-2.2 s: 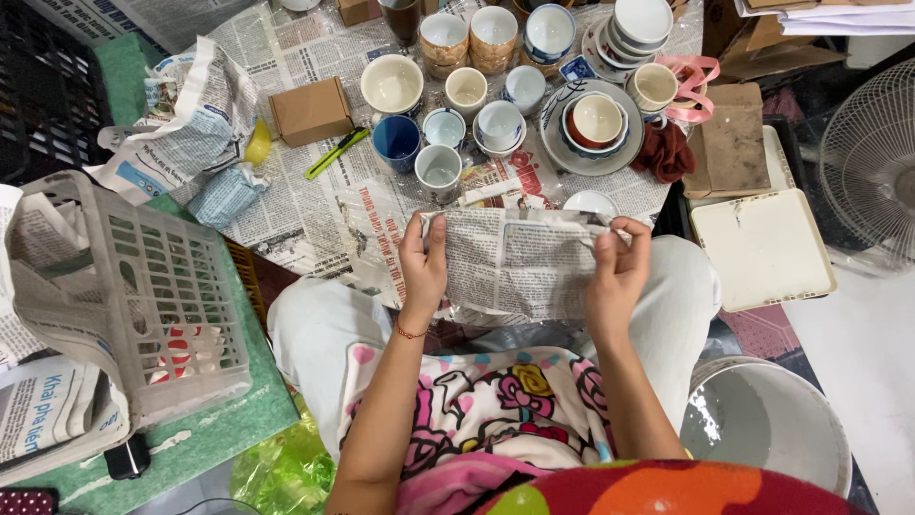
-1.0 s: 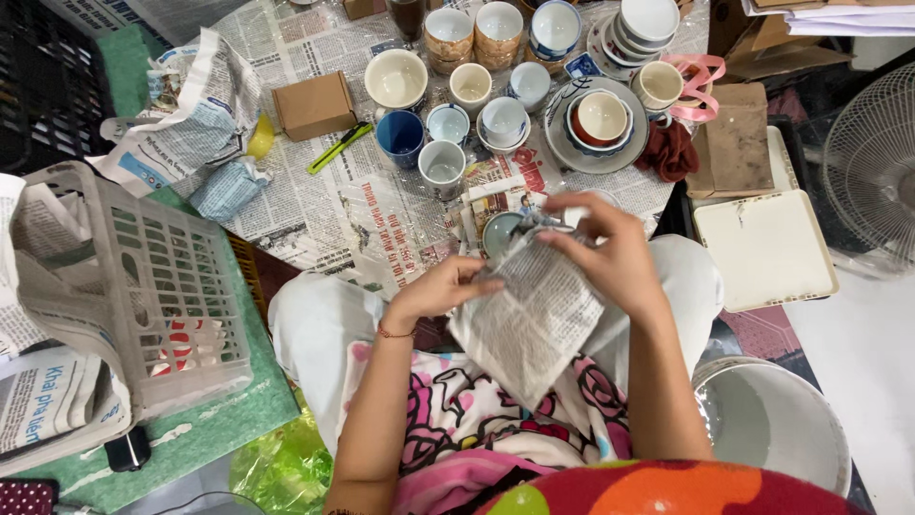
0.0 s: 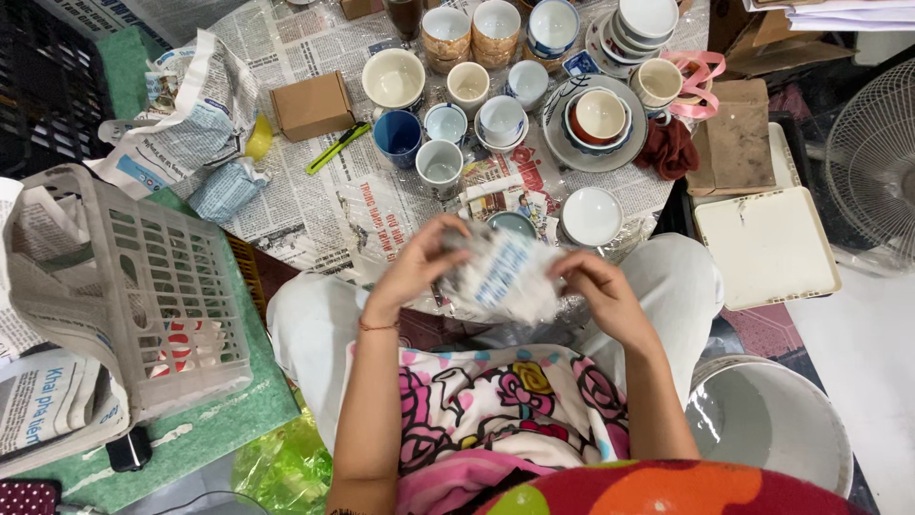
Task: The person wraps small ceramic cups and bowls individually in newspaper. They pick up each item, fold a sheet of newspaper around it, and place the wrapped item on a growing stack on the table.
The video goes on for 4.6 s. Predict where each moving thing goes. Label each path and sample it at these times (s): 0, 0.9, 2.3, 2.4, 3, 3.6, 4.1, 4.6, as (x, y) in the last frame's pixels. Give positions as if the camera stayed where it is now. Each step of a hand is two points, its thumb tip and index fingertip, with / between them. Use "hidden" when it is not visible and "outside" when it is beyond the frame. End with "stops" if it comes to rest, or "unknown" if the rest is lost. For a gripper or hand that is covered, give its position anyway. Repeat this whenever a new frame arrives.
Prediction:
newspaper sheet with blue headline: (503, 275) (513, 238) (471, 208) stops
grey-blue ceramic cup: (510, 227) (556, 232) (491, 235) stops
newspaper sheet with red masthead: (179, 124) (179, 124) (179, 124) (179, 124) (173, 142) (189, 141) (192, 131) (213, 132)
left hand: (464, 256)/(461, 243) (470, 218)/(482, 211) (436, 200)/(441, 180) (393, 190)/(408, 169) (230, 193)/(237, 183) (222, 185)/(229, 175) (227, 184)/(234, 172) (192, 180)/(225, 156)
right hand: (569, 275)/(555, 273) (530, 266)/(569, 214) (458, 247)/(474, 203) (417, 244)/(417, 202) (202, 159)/(127, 100) (208, 147)/(175, 131) (218, 139)/(218, 130) (231, 146)/(205, 128)

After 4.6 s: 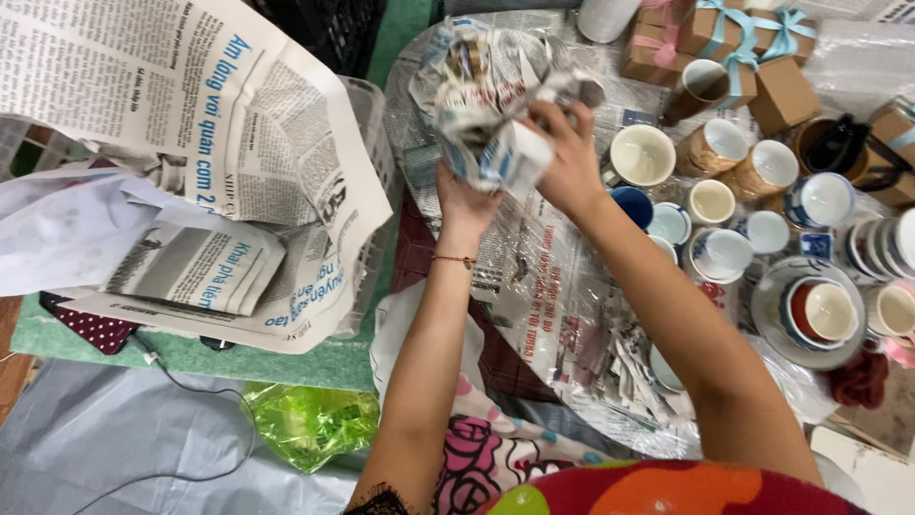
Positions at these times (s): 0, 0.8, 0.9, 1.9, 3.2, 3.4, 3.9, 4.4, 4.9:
newspaper sheet with red masthead: (497, 126) (689, 375) (687, 379) (593, 276) (559, 188) (564, 190) (599, 230) (699, 343) (762, 398)
pale green spouted bowl: hidden (731, 352) (729, 363) (856, 390) (669, 151) (657, 152) (691, 166) stops
left hand: (444, 151)/(477, 143) (617, 289)/(685, 305) (620, 299)/(685, 318) (516, 253)/(544, 232) (489, 236)/(518, 213) (503, 232)/(534, 209) (535, 225)/(562, 213) (612, 270)/(634, 261) (701, 347)/(732, 325)
right hand: (521, 154)/(515, 129) (764, 418)/(754, 390) (745, 416)/(751, 386) (870, 414)/(844, 392) (676, 168)/(686, 155) (664, 167)/(677, 162) (710, 166)/(719, 169) (758, 376)/(764, 354) (776, 423)/(876, 414)

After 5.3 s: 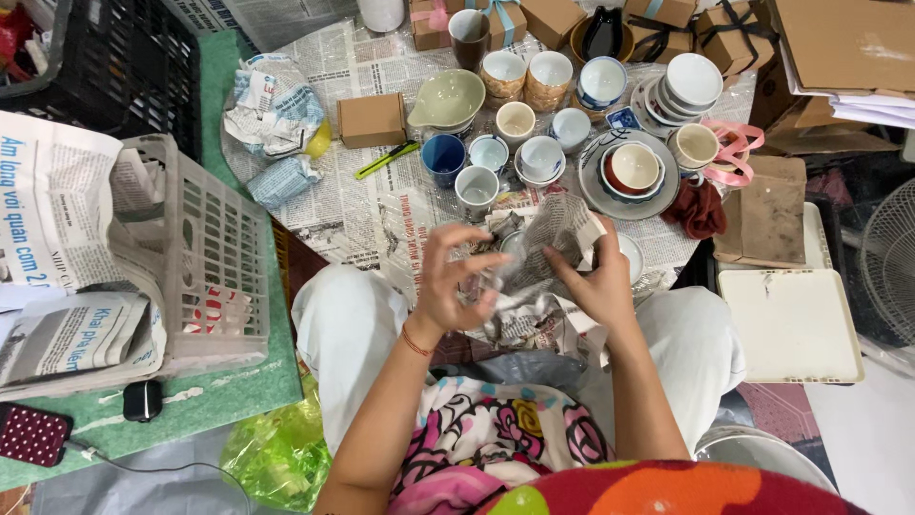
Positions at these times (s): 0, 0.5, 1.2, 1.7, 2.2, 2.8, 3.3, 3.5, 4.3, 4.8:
newspaper sheet with red masthead: (532, 272) (538, 274) (526, 224) (504, 206) (478, 254) (522, 216) (496, 192) (514, 182) (521, 229) (520, 235)
left hand: (497, 287)/(507, 255) (468, 254)/(459, 259) (457, 281)/(447, 272) (367, 251)/(370, 245) (333, 263)/(339, 254) (445, 228)/(443, 201) (406, 215)/(388, 213) (397, 207)/(376, 209) (414, 211)/(413, 209) (400, 212)/(398, 206)
right hand: (548, 253)/(580, 211) (606, 276)/(616, 220) (571, 272)/(586, 256) (604, 243)/(619, 238) (556, 266)/(551, 250) (585, 291)/(619, 309) (571, 241)/(603, 195) (594, 244)/(650, 194) (628, 225)/(629, 211) (630, 232)/(663, 237)

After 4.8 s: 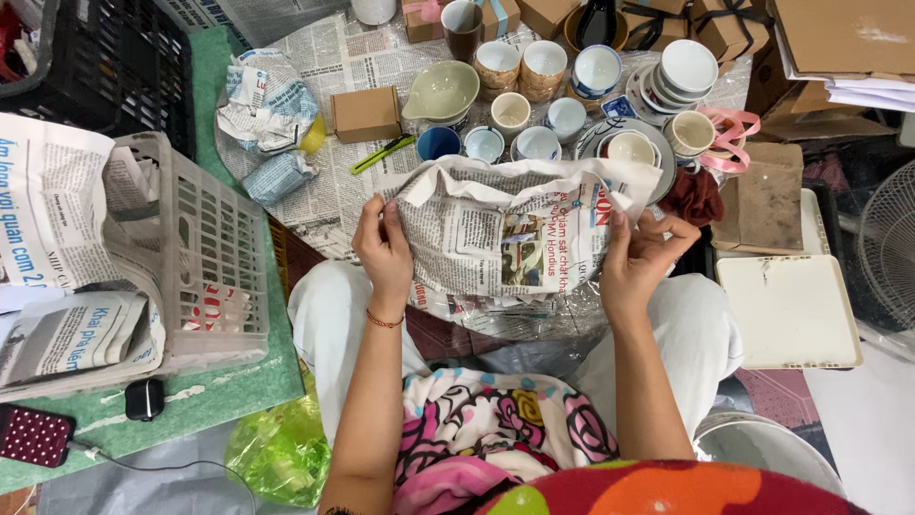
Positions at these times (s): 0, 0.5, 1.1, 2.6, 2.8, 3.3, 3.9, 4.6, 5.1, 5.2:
newspaper sheet with red masthead: (512, 223) (500, 205) (488, 223) (506, 238) (507, 241) (508, 240) (501, 243) (503, 233) (512, 250) (510, 253)
left hand: (392, 204)/(389, 198) (370, 201)/(373, 197) (377, 209)/(356, 192) (390, 207)/(399, 202) (392, 202)/(389, 184) (395, 202)/(393, 227) (391, 199)/(394, 172) (404, 203)/(387, 176) (406, 207)/(409, 186) (410, 208)/(414, 193)
right hand: (621, 218)/(654, 222) (563, 263)/(572, 235) (600, 240)/(588, 238) (614, 209)/(605, 208) (609, 209)/(624, 211) (614, 214)/(637, 217) (595, 231)/(604, 209) (630, 206)/(605, 213) (620, 212)/(620, 202) (610, 217)/(612, 201)

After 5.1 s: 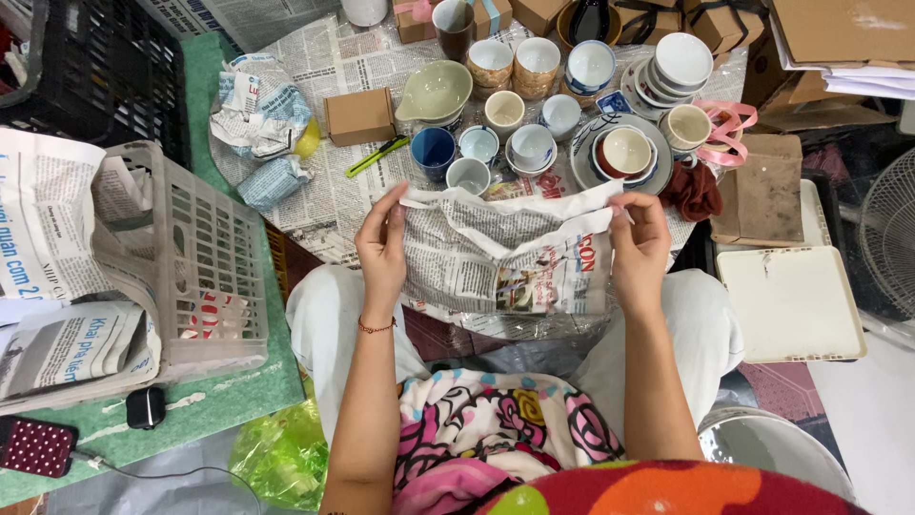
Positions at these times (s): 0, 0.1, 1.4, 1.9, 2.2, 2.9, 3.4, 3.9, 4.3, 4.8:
newspaper sheet with red masthead: (508, 249) (506, 252) (493, 259) (487, 245) (495, 244) (521, 245) (516, 243) (518, 298) (513, 302) (514, 251)
left hand: (400, 209)/(403, 187) (405, 209)/(408, 195) (378, 200)/(379, 196) (369, 215)/(365, 214) (379, 223)/(367, 220) (479, 259)/(470, 249) (467, 249)/(462, 227) (444, 288)/(464, 276) (437, 270)/(436, 272) (432, 249)/(441, 255)
right hand: (615, 208)/(616, 199) (606, 214)/(607, 198) (576, 239)/(577, 224) (605, 217)/(602, 219) (615, 210)/(618, 209) (563, 179)/(608, 119) (553, 273)/(546, 253) (581, 260)/(591, 272) (591, 258)/(605, 267) (550, 250)/(555, 216)

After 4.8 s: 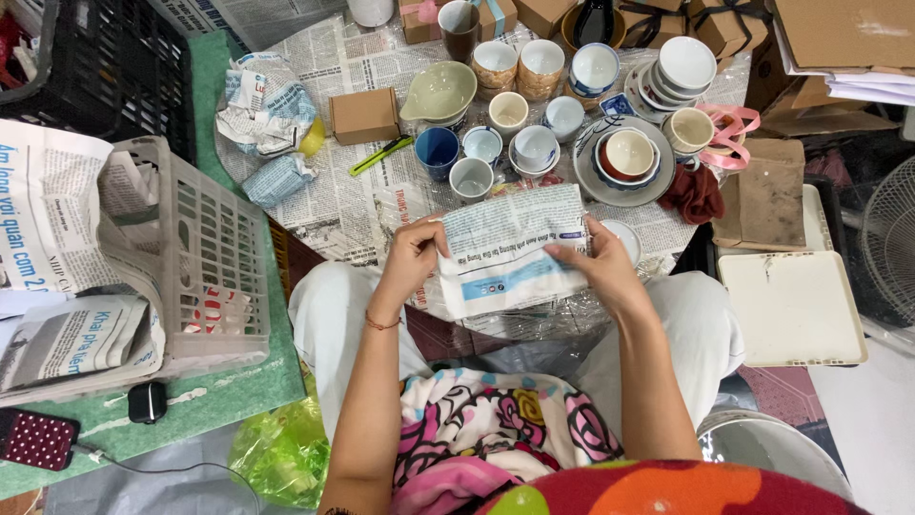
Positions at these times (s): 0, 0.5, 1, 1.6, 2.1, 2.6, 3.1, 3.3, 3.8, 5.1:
grey-blue ceramic cup: (518, 231) (518, 231) (518, 231) (518, 231) (519, 239) (520, 246) (544, 233) (591, 217) (515, 253) (490, 255)
newspaper sheet with red masthead: (515, 250) (517, 323) (510, 259) (518, 276) (485, 238) (480, 248) (501, 243) (513, 247) (505, 226) (480, 229)
left hand: (433, 247)/(442, 253) (427, 239)/(463, 237) (484, 267)/(465, 198) (471, 249)/(489, 218) (460, 237)/(457, 210) (457, 221)/(473, 224) (473, 226)/(461, 211) (491, 235)/(481, 211) (498, 235)/(486, 192) (317, 226)/(310, 210)
right hand: (550, 249)/(556, 216) (553, 283)/(543, 257) (525, 280)/(543, 226) (564, 274)/(557, 278) (545, 263)/(522, 255) (530, 285)/(531, 218) (521, 255)/(559, 209) (562, 227)/(626, 191) (497, 279)/(533, 224) (330, 225)/(320, 195)

